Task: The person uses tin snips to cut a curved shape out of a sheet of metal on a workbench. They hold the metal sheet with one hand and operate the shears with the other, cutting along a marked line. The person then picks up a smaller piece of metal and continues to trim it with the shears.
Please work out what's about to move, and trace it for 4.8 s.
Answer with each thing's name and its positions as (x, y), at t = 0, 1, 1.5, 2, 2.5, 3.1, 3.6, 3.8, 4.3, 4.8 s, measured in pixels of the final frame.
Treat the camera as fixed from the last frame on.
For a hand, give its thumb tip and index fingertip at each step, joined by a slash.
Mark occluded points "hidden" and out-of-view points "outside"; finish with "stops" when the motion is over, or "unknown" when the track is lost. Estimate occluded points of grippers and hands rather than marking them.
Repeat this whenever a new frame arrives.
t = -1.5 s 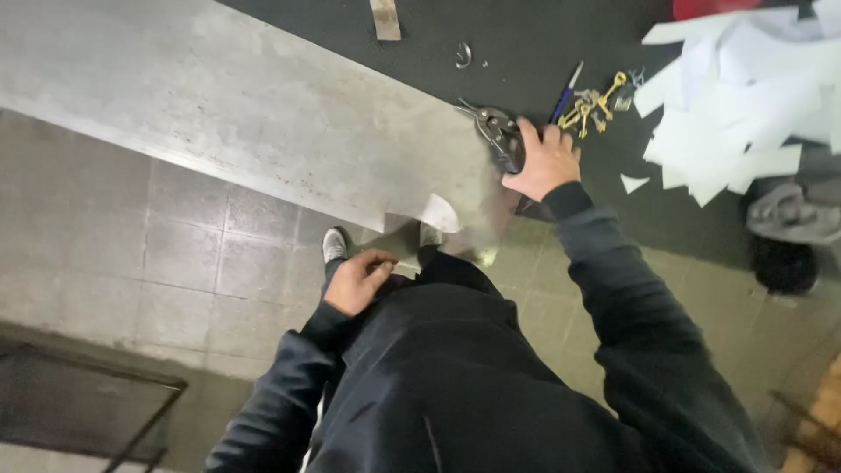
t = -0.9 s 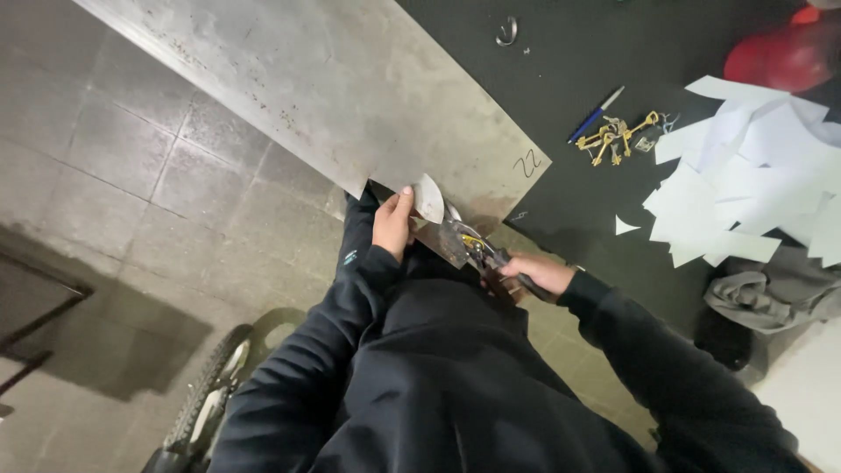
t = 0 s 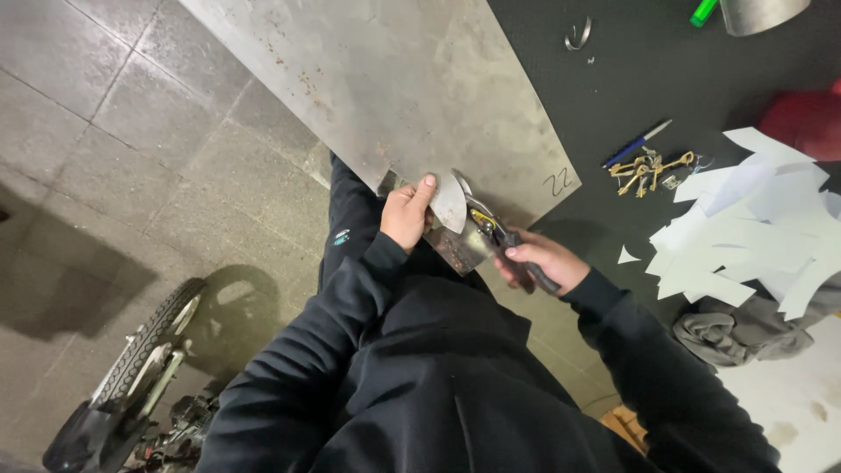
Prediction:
tin snips with black and yellow handles: (494, 231) (501, 224) (504, 223) (506, 220) (507, 220) (507, 218) (508, 215) (509, 216) (507, 212) (512, 208)
crescent-shaped sheet metal piece: (448, 202) (457, 209) (460, 209) (461, 209) (462, 210) (463, 210) stops
left hand: (428, 179)/(435, 208) (438, 185)/(445, 214) (441, 186)/(445, 216) (442, 188)/(445, 216) (442, 187)/(447, 215) (445, 187)/(451, 216) stops
right hand: (512, 253)/(496, 263) (515, 250)/(514, 252) (514, 253)/(513, 250) (519, 251)/(512, 233) (521, 253)/(510, 225) (519, 247)/(521, 250) (521, 247)/(514, 239) (521, 246)/(514, 233) (518, 241)/(528, 246) (528, 238)/(526, 230)

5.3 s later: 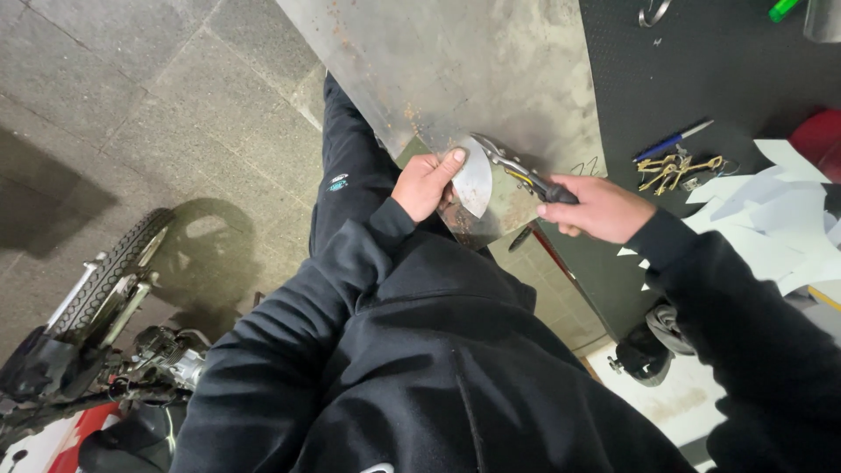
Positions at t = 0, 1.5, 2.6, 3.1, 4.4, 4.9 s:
tin snips with black and yellow handles: (526, 177) (528, 165) (532, 163) (528, 160) (526, 151) (530, 149)
right hand: (539, 210)/(533, 200) (544, 201)/(529, 176) (551, 199)/(545, 163) (545, 198)/(541, 162) (548, 185)/(542, 151) (557, 180)/(544, 146)

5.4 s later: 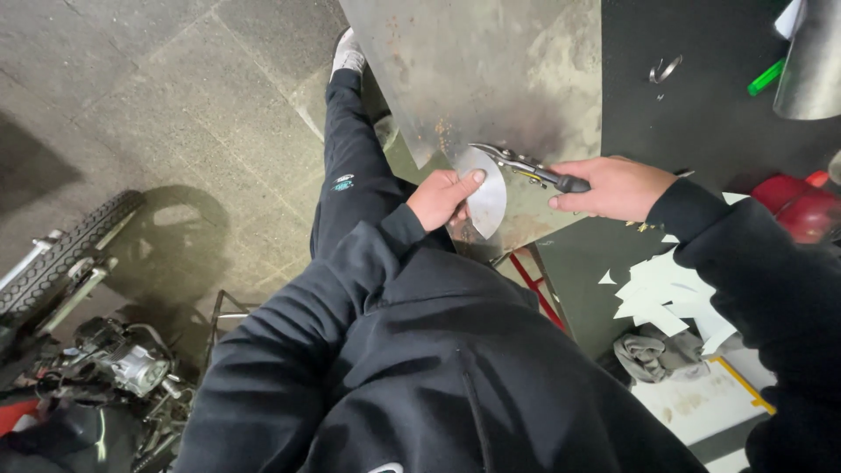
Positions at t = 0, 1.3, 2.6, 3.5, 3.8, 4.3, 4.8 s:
right hand: (547, 205)/(543, 170) (556, 200)/(545, 161) (555, 199)/(547, 161) (570, 193)/(549, 156) (574, 192)/(553, 157) (568, 196)/(544, 155) (566, 200)/(543, 163)

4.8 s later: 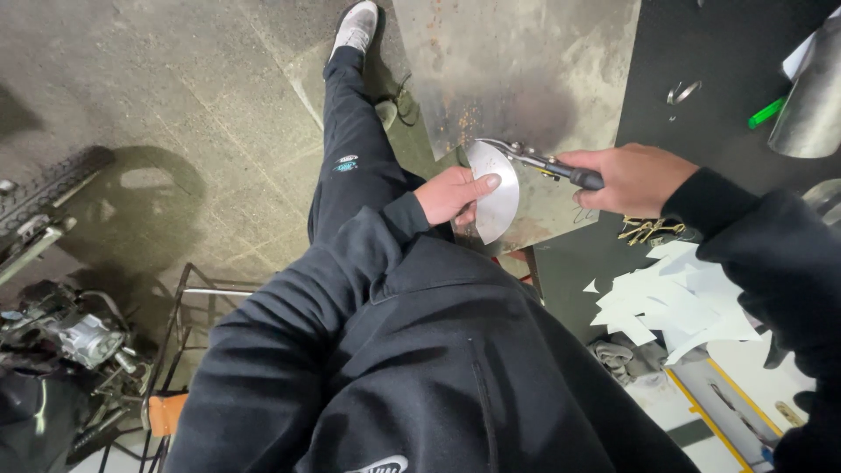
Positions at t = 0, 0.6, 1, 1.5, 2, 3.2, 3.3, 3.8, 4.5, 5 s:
tin snips with black and yellow handles: (545, 164) (546, 159) (547, 163) (559, 183) (535, 262) (429, 200) (430, 190) (435, 175) stops
crescent-shaped sheet metal piece: (498, 188) (498, 184) (496, 186) (498, 183) (482, 167) (482, 167) (482, 167) (482, 167) (481, 172) (480, 173)
left hand: (494, 177)/(487, 203) (493, 176)/(480, 203) (493, 176)/(483, 204) (494, 173)/(491, 202) (429, 167)/(433, 153) (425, 161)/(439, 151) (426, 155)/(441, 146) (430, 137)/(443, 135) stops
right hand: (574, 202)/(553, 162) (580, 193)/(551, 155) (575, 195)/(558, 163) (584, 231)/(575, 187) (548, 311)/(538, 268) (408, 242)/(422, 208) (407, 232)/(423, 197) (410, 213)/(422, 184) stops

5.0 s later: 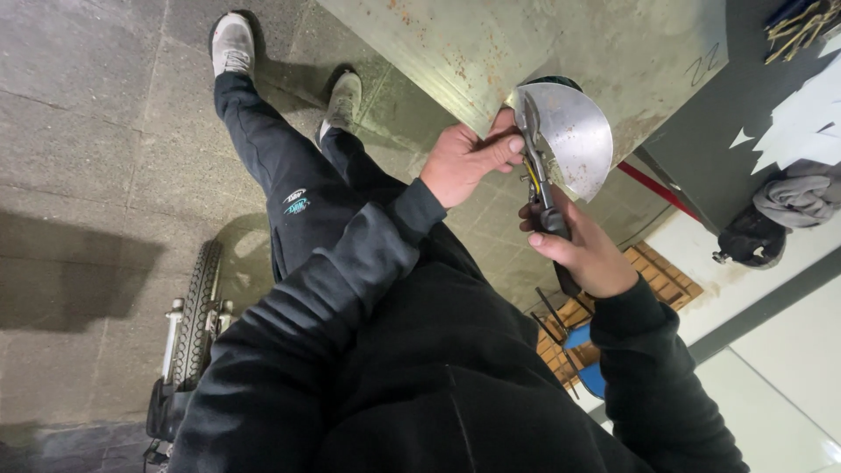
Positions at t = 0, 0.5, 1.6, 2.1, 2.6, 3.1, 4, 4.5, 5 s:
left hand: (514, 143)/(523, 119) (514, 143)/(519, 122) (518, 147)/(525, 128) (521, 148)/(530, 124) (523, 149)/(533, 133) (525, 150)/(537, 128) (524, 149)/(534, 138) (526, 152)/(534, 128) (526, 152)/(536, 130)
right hand: (533, 238)/(525, 195) (535, 239)/(529, 192) (540, 240)/(529, 193) (543, 241)/(528, 195) (545, 243)/(532, 197) (546, 245)/(535, 198) (546, 242)/(533, 202) (544, 242)/(534, 203) (546, 250)/(533, 209)

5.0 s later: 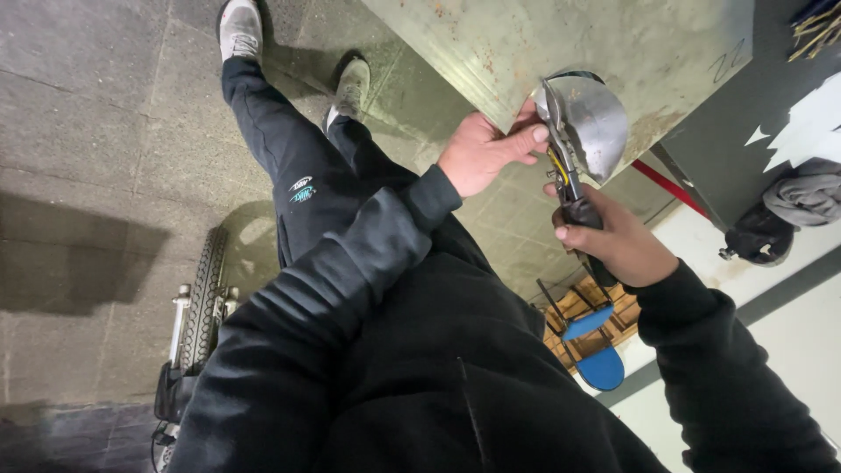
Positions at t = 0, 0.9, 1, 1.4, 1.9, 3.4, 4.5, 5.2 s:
tin snips with black and yellow handles: (565, 163) (562, 165) (561, 163) (560, 164) (559, 164) (551, 167) outside outside
crescent-shaped sheet metal piece: (595, 120) (591, 114) (591, 113) (590, 117) (590, 118) (534, 103) (780, 152) outside
left hand: (538, 132)/(547, 109) (536, 133)/(546, 101) (534, 133)/(544, 103) (531, 135)/(542, 110) (530, 134)/(539, 110) (530, 129)/(538, 105) (759, 158)/(755, 140) outside
right hand: (561, 233)/(545, 192) (559, 231)/(547, 185) (559, 226)/(549, 182) (557, 228)/(546, 186) (557, 234)/(546, 190) (545, 226)/(539, 195) (836, 378)/(824, 270) outside

